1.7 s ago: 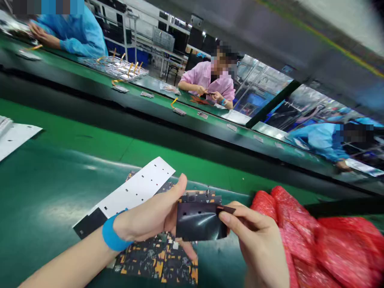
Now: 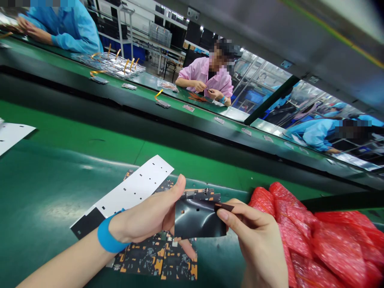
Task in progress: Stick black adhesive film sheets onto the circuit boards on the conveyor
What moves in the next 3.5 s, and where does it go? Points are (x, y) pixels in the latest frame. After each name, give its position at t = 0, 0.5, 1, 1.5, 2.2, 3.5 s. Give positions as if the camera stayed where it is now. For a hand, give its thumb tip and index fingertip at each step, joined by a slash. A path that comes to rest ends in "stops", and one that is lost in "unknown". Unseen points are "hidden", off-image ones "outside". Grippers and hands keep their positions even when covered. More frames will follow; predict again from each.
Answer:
black adhesive film: (200, 218) (198, 215) (199, 204) (208, 172) stops
black and orange circuit board: (197, 210) (198, 209) (198, 201) (208, 172) stops
nearly empty white backing sheet: (127, 194) (127, 194) (127, 194) (123, 201) (161, 190) (158, 264)
black adhesive film: (87, 224) (87, 224) (87, 224) (91, 239) hidden (187, 215)
left hand: (189, 176)/(213, 186) (199, 227)/(224, 198) (196, 211)/(205, 191) (137, 177)/(129, 169) (161, 186)/(162, 173) (177, 181)/(169, 196)
right hand: (217, 213)/(218, 218) (213, 211)/(211, 214) (207, 194)/(207, 194) (176, 181)/(176, 165) (205, 185)/(194, 166) (203, 199)/(199, 196)

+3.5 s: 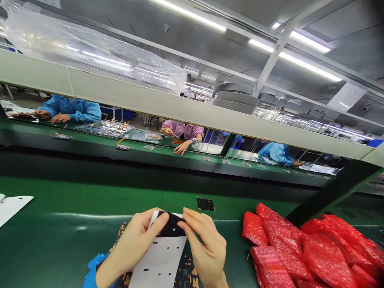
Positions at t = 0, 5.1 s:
black adhesive film: (171, 225) (185, 274)
right hand: (186, 223)/(182, 219) (197, 267)/(201, 275)

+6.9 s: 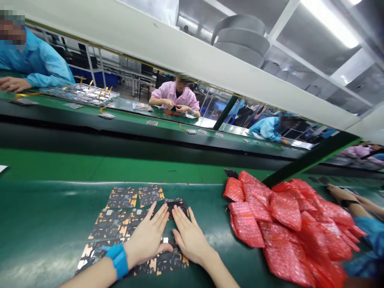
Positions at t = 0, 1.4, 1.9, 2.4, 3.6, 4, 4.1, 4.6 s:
black adhesive film: (176, 209) (210, 174) stops
black and orange circuit board: (176, 209) (210, 174) stops
white backing sheet with black films: hidden hidden hidden (161, 267) outside outside (154, 273) (146, 256)
black adhesive film: hidden hidden hidden (173, 246) outside (173, 252) (192, 225) (170, 233)
black adhesive film: hidden hidden hidden (158, 280) hidden outside (149, 282) hidden

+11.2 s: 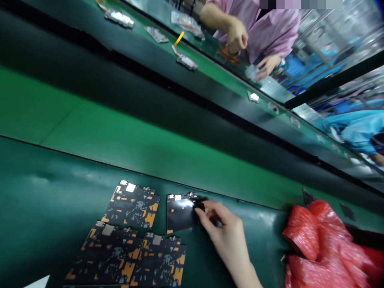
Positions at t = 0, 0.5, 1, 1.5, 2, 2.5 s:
black adhesive film: (183, 214) (188, 249) (205, 168) hidden hidden hidden
black and orange circuit board: (183, 211) (186, 229) (205, 168) hidden hidden hidden
right hand: (200, 208)/(199, 208) (166, 250)/(181, 202) (206, 170)/(212, 151) unknown

